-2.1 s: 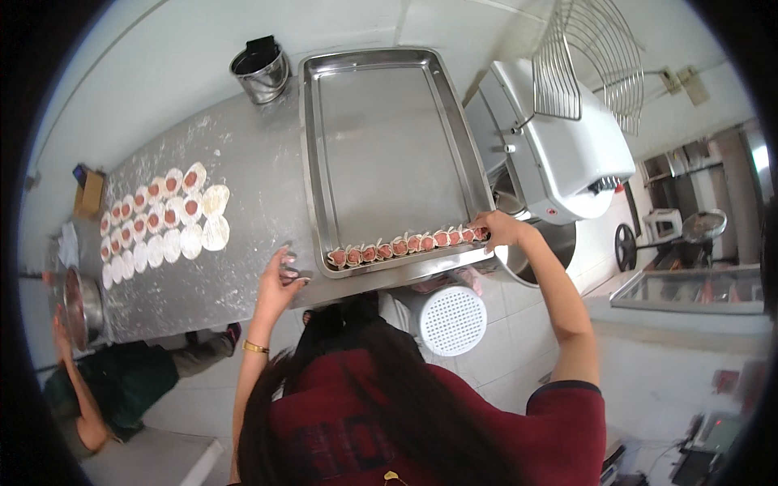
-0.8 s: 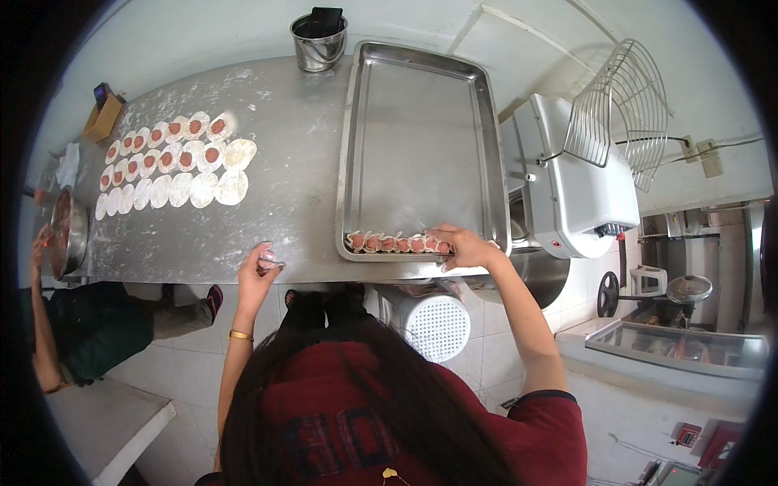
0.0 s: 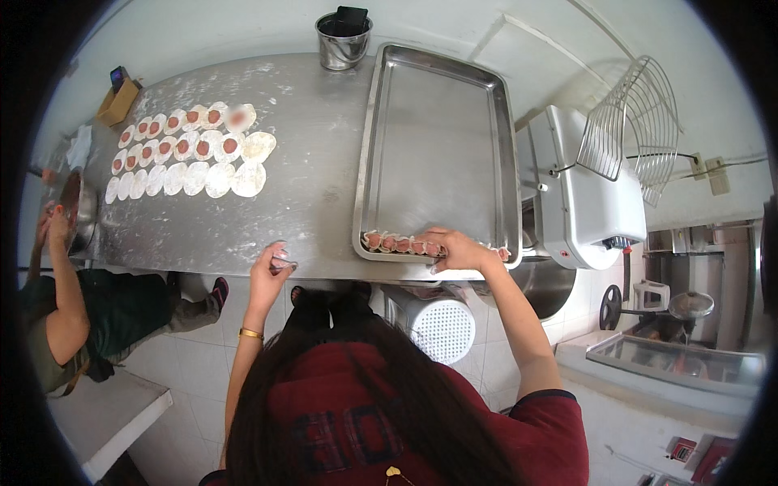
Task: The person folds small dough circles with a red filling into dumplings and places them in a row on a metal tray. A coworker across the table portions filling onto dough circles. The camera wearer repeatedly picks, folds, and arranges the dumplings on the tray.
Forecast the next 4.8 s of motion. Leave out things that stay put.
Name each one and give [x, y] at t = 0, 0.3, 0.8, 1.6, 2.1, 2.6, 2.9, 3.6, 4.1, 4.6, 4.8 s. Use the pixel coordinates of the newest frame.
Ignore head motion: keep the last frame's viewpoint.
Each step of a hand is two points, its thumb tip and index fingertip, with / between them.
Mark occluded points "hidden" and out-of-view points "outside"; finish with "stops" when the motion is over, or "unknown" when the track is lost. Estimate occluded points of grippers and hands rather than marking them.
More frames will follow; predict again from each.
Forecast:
left hand: [289, 268]/[284, 245] [290, 270]/[283, 247] [286, 272]/[281, 249] [359, 269]/[375, 225] [379, 274]/[397, 230] [406, 275]/[419, 232] [421, 276]/[435, 233] [443, 279]/[461, 240] [457, 280]/[480, 242] [468, 273]/[495, 233] [409, 249]/[427, 205]
right hand: [436, 271]/[415, 235] [416, 267]/[394, 226] [468, 224]/[470, 194] [517, 262]/[522, 246] [455, 229]/[451, 207] [484, 248]/[483, 226] [503, 274]/[506, 253] [509, 294]/[515, 275] [507, 300]/[513, 282] [504, 294]/[510, 274] [494, 273]/[498, 251]

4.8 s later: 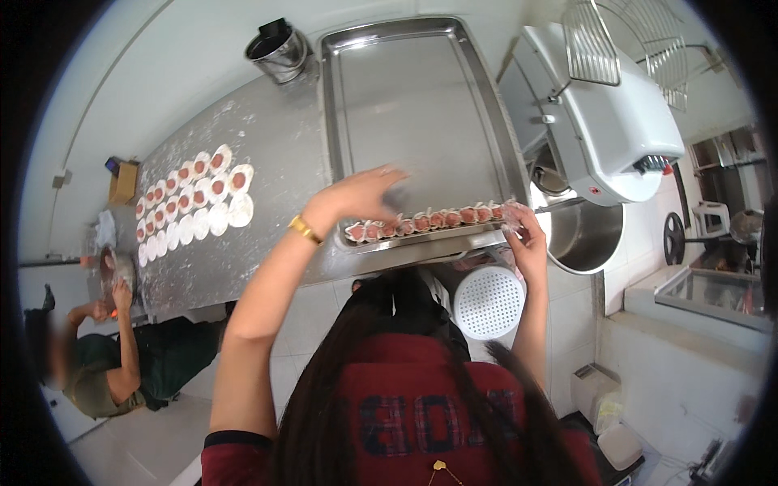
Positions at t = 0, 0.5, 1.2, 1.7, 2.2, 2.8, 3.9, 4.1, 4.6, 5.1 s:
left hand: [398, 232]/[409, 178] [359, 263]/[362, 225] [371, 263]/[382, 223] [385, 262]/[399, 221] [396, 259]/[407, 214] [408, 260]/[421, 215] [427, 259]/[443, 218] [432, 261]/[448, 222] [442, 255]/[459, 214] [447, 255]/[463, 211]
right hand: [505, 233]/[503, 207] [392, 221]/[380, 215] [408, 224]/[400, 218] [419, 250]/[412, 217] [428, 251]/[417, 214] [442, 247]/[429, 206] [460, 251]/[452, 206] [468, 250]/[459, 208] [477, 245]/[470, 201] [484, 244]/[476, 199]

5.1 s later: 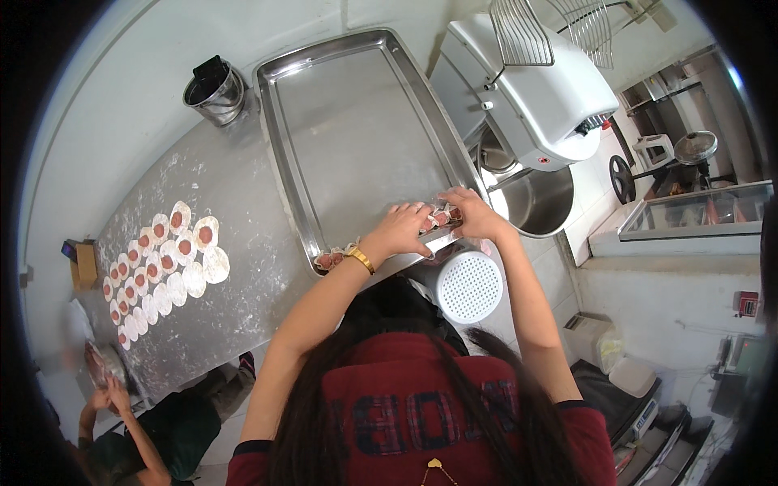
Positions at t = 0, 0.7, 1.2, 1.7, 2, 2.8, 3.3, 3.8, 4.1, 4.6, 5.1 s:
dough circle with red filling: [179, 219] [179, 219] [179, 219] [179, 219] [179, 219] [179, 219] [179, 219] [179, 219] [172, 221] [216, 249] [254, 294]
folded dumpling with red filling: hidden [454, 212] [457, 210] [465, 205] [477, 203] [459, 208] stops
left hand: [426, 255]/[430, 211] [331, 238]/[318, 220] [333, 237]/[324, 225] [346, 236]/[342, 222] [416, 219]/[420, 205] [358, 211]/[357, 195] [171, 236]/[170, 239] [175, 227]/[171, 230] [160, 226]/[165, 219] [201, 261]/[207, 246] [239, 294]/[226, 285]
right hand: [457, 235]/[440, 197] [467, 234]/[450, 202] [466, 235]/[447, 200] [471, 229]/[452, 190] [481, 210]/[463, 184] [473, 205]/[462, 198] [480, 196]/[466, 180] [520, 222]/[509, 206] [505, 213]/[500, 198] [469, 209]/[462, 186] [457, 208]/[443, 183]

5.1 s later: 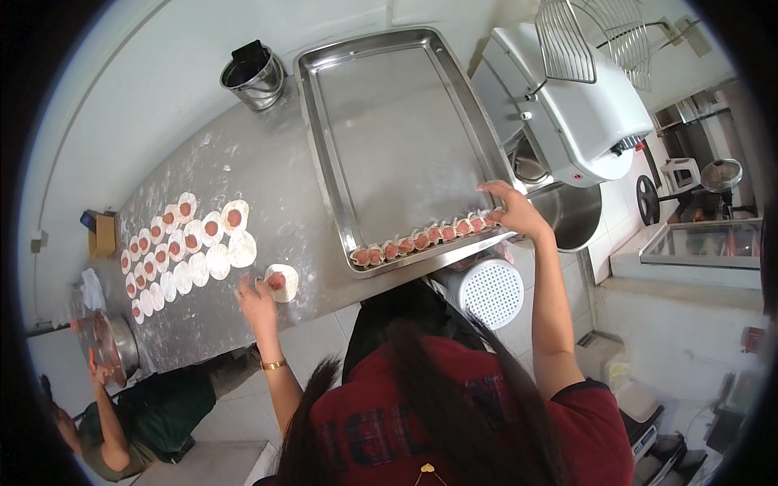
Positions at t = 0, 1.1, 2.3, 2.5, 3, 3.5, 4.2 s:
left hand: [263, 280]/[250, 269] [443, 261]/[444, 219] unknown
right hand: [491, 216]/[479, 189] [474, 245]/[459, 210] [487, 207]/[490, 213] [488, 197]/[489, 201] [489, 204]/[494, 211] [382, 240]/[368, 230] [319, 286]/[320, 273]

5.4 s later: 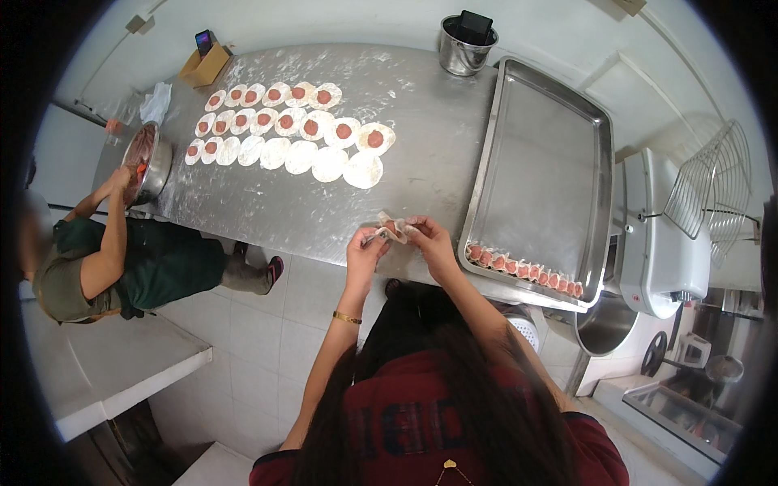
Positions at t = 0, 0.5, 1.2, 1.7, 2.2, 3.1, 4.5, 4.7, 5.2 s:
dough circle with red filling: [391, 231] [402, 235] [411, 245] [409, 246] [414, 243] [415, 238] [595, 293] [594, 294] [593, 300]
left hand: [383, 236]/[381, 232] [390, 246]/[389, 235] [409, 256]/[403, 244] [410, 257]/[401, 244] [408, 253]/[407, 237] [406, 249]/[402, 236] [451, 233]/[445, 217] [450, 232]/[444, 217] [449, 226]/[439, 216]
right hand: [406, 234]/[405, 224] [411, 244]/[412, 227] [423, 249]/[414, 237] [416, 249]/[410, 243] [422, 246]/[415, 232] [423, 243]/[414, 230] [579, 297]/[574, 290] [577, 300]/[573, 294] [568, 306]/[567, 294]

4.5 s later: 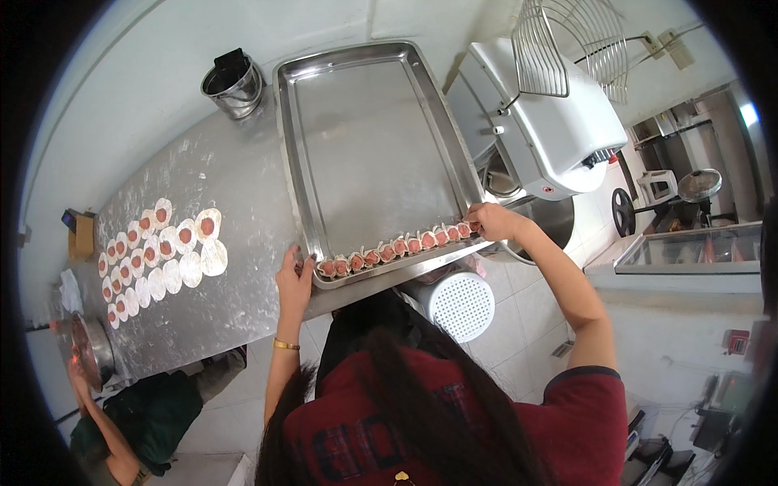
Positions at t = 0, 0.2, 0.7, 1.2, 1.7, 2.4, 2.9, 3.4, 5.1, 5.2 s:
large metal tray: [374, 156] [374, 156] [374, 156] [374, 156] [373, 154] [373, 156] [371, 162] [370, 164] [346, 136] [346, 136]
dough circle with red filling: [474, 226] [476, 227] [484, 231] [479, 231] [463, 238] [463, 238] hidden hidden hidden hidden
dough circle with red filling: [162, 214] [162, 214] [162, 214] [162, 214] [162, 214] [162, 214] [162, 214] [162, 214] [181, 194] [187, 190]
left hand: [310, 260]/[299, 249] [309, 260]/[299, 250] [306, 255]/[297, 250] [308, 256]/[300, 259] [313, 261]/[304, 255] [270, 355]/[261, 346] [294, 357]/[283, 351] [308, 383]/[299, 381] [202, 354]/[197, 347] [201, 351]/[196, 344]
right hand: [479, 230]/[470, 226] [480, 233]/[474, 229] [477, 242]/[469, 232] [479, 245]/[469, 230] [483, 248]/[455, 214] [468, 247]/[437, 222] [449, 255]/[418, 227] [434, 264]/[400, 235] [210, 192]/[206, 183] [218, 188]/[215, 179]

